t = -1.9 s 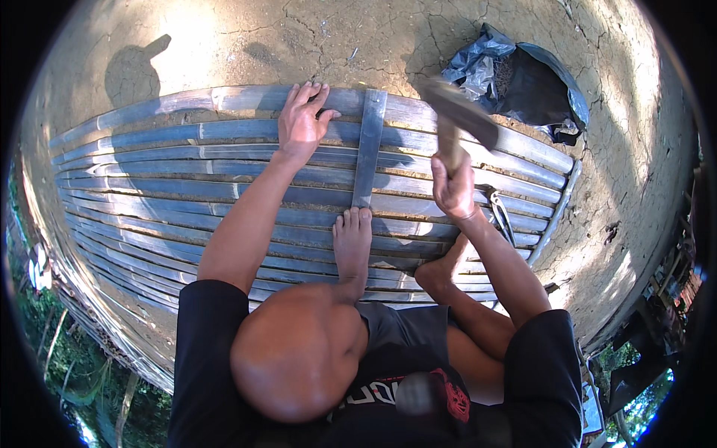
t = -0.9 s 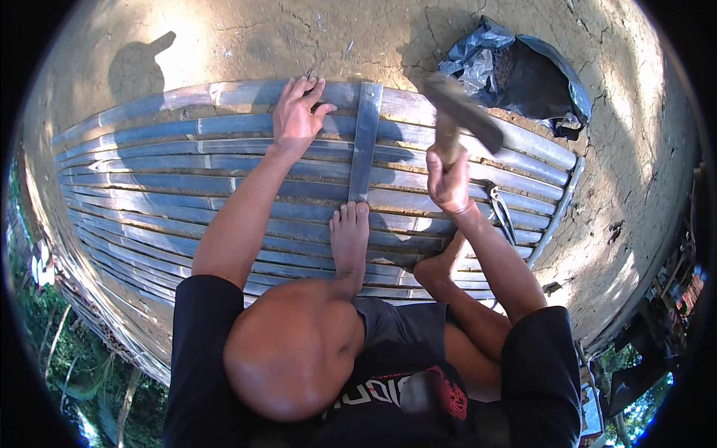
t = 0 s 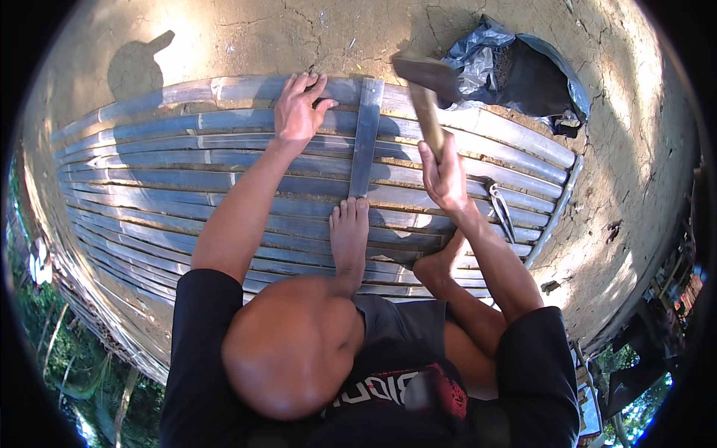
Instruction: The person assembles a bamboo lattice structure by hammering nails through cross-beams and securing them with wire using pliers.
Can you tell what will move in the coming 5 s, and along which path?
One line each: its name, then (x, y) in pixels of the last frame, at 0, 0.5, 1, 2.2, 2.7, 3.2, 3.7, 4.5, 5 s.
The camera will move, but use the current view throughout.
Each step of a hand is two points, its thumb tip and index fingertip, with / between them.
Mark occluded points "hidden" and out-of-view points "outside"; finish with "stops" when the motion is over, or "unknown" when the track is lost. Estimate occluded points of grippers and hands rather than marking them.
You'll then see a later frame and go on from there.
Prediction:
wooden-handled hatchet hammer: (425, 99) (405, 106) (428, 101) (396, 107) (534, 269) (481, 287) (488, 285) stops
left hand: (332, 102)/(327, 76) (334, 105)/(330, 79) (334, 100)/(328, 75) (335, 103)/(329, 79) (326, 126)/(324, 103) (322, 125)/(321, 103) (317, 122)/(314, 99) (285, 169)/(284, 150) (364, 201)/(367, 188)
right hand: (423, 144)/(435, 131) (419, 147)/(431, 138) (422, 139)/(433, 130) (414, 152)/(423, 144) (477, 225)/(480, 219) (461, 271)/(466, 270) (518, 127)/(518, 121) (496, 75)/(499, 85) (373, 190)/(382, 193)

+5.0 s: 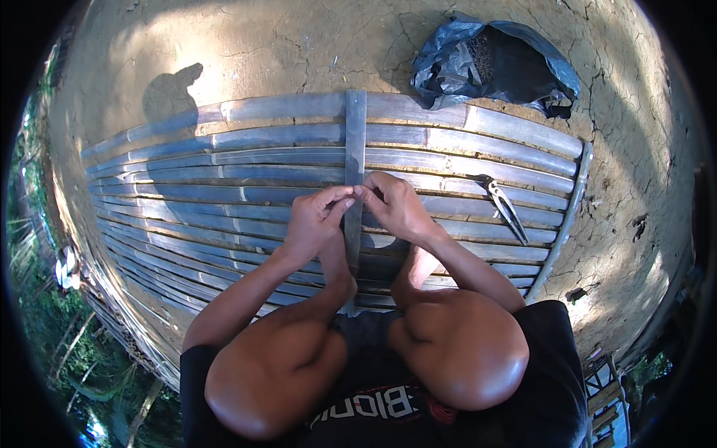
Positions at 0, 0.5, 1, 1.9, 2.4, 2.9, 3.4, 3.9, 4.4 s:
wooden-handled hatchet hammer: (494, 289) (494, 289) (494, 289) (494, 289) (494, 289) (475, 236) (397, 156) (360, 143) (353, 145)
small nail: (355, 193) (355, 189) (360, 188) (351, 144) (355, 139) (354, 130) stops
left hand: (351, 202)/(354, 190) (348, 192)/(353, 191) (346, 185)/(353, 179) (353, 135)/(351, 132) (351, 133)/(348, 129) (354, 127)/(350, 125) (355, 128)/(353, 125) stops
right hand: (358, 191)/(370, 195) (362, 186)/(360, 190) (367, 181)/(365, 185) (504, 221)/(518, 206) (419, 233)/(427, 220) (475, 258)/(475, 244) (430, 189)/(436, 172) (407, 169)/(410, 154) (399, 169)/(405, 153)

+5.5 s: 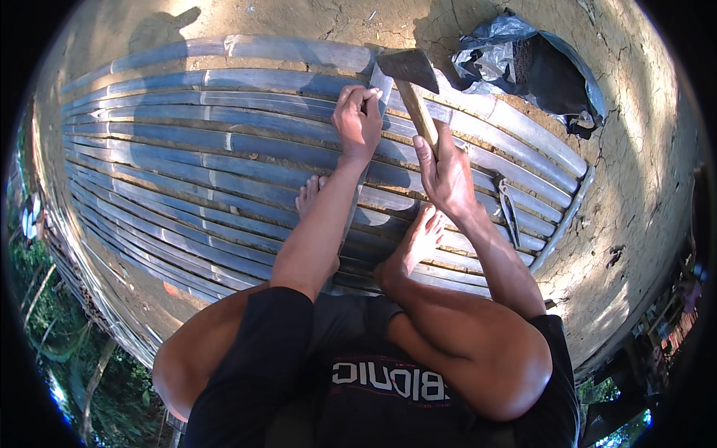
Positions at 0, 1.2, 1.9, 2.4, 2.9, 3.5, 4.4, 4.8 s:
wooden-handled hatchet hammer: (412, 97) (400, 101) (395, 106) (429, 108) (399, 105) (378, 148) (398, 114) (424, 98)
right hand: (417, 138)/(424, 125) (419, 145)/(428, 132) (419, 139)/(425, 123) (423, 143)/(430, 127) (418, 140)/(426, 130) (389, 183)/(396, 164) (416, 144)/(423, 130) (423, 134)/(430, 125)

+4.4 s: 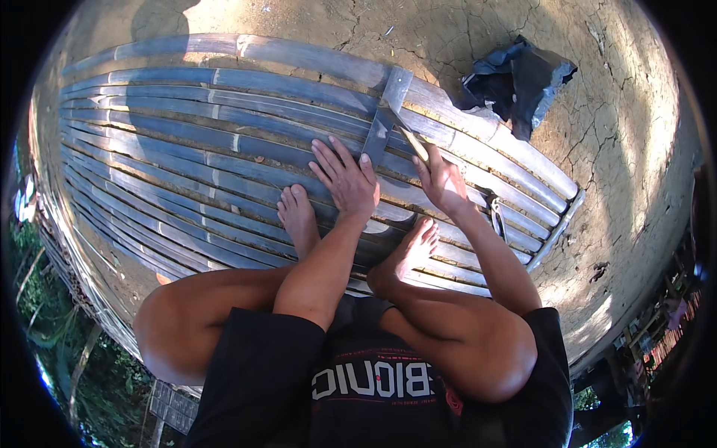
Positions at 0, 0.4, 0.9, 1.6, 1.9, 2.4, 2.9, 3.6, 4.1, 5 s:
wooden-handled hatchet hammer: (406, 133) (433, 123) (408, 123) (420, 132) (431, 138) (405, 127) (466, 278) (464, 277) (466, 283) (466, 283)
metal pliers: (496, 217) (496, 217) (496, 217) (496, 217) (496, 217) (496, 217) (496, 217) (496, 217) (493, 217) (502, 249)
right hand: (419, 161)/(427, 148) (428, 155)/(434, 146) (418, 157)/(428, 144) (416, 164)/(425, 147) (423, 163)/(431, 150) (417, 168)/(427, 164) (469, 302)/(477, 300) (459, 290)/(475, 286) (490, 226)/(505, 215) (450, 170)/(457, 153)

